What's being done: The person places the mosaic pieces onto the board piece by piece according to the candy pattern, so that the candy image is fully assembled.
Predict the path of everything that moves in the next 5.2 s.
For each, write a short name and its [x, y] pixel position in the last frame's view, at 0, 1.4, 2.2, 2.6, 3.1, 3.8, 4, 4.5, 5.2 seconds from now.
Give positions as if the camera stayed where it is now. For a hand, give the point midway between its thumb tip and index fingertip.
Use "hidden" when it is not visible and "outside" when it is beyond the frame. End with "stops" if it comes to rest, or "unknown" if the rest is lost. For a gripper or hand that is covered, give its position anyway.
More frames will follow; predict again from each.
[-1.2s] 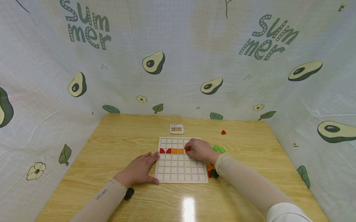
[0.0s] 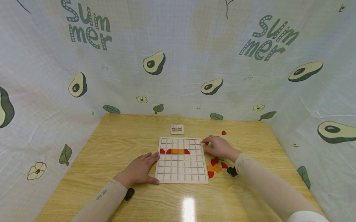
red quarter-circle mosaic piece: [224, 165] [224, 165] [225, 164] [225, 163] [223, 162] [224, 163] [224, 164] [224, 161] [200, 150]
right hand: [205, 148] [225, 167] [226, 167] [225, 167] [225, 166] [225, 166] [227, 167] [227, 163] [201, 153]

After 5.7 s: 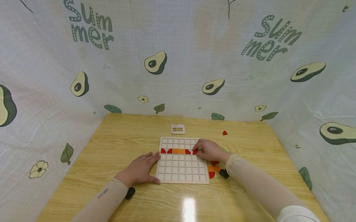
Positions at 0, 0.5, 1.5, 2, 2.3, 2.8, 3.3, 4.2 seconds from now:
right hand: [196, 154] [195, 153] [198, 153] [207, 152] [213, 150] [210, 154] stops

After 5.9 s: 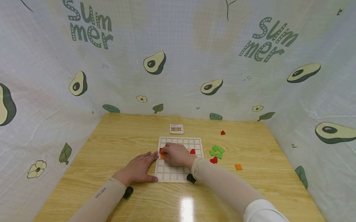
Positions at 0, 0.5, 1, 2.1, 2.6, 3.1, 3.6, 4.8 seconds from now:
green square mosaic piece: [219, 156] [219, 156] [219, 156] hidden [219, 155] [220, 155] [217, 152] [169, 157]
right hand: [163, 157] [162, 157] [162, 157] [218, 154] [223, 158] [222, 158] [219, 154] [169, 158]

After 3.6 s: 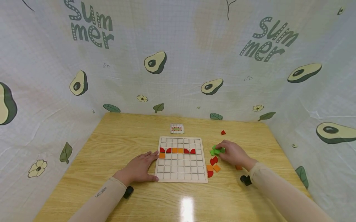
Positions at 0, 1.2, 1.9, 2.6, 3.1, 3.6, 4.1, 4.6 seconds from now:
green square mosaic piece: [217, 152] [170, 157] stops
right hand: [220, 154] [170, 158] [168, 157] [197, 150] [223, 150] stops

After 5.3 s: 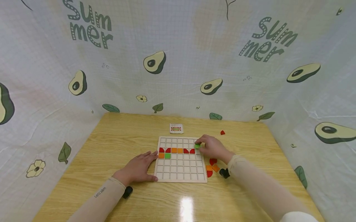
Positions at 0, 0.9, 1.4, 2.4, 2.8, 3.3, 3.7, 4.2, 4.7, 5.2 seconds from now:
green square mosaic piece: [197, 146] [174, 156] stops
right hand: [199, 149] [174, 158] [174, 158] [180, 154] [204, 148] [218, 149] [217, 150] [217, 150] [219, 149] [216, 148]

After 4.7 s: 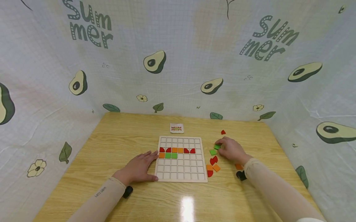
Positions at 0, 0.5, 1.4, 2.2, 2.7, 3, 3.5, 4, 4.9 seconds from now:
green square mosaic piece: [217, 147] [214, 146] [184, 153] [181, 156] stops
right hand: [220, 149] [216, 148] [185, 154] [181, 158] [182, 157] [188, 155] [210, 150] [216, 153] [215, 154]

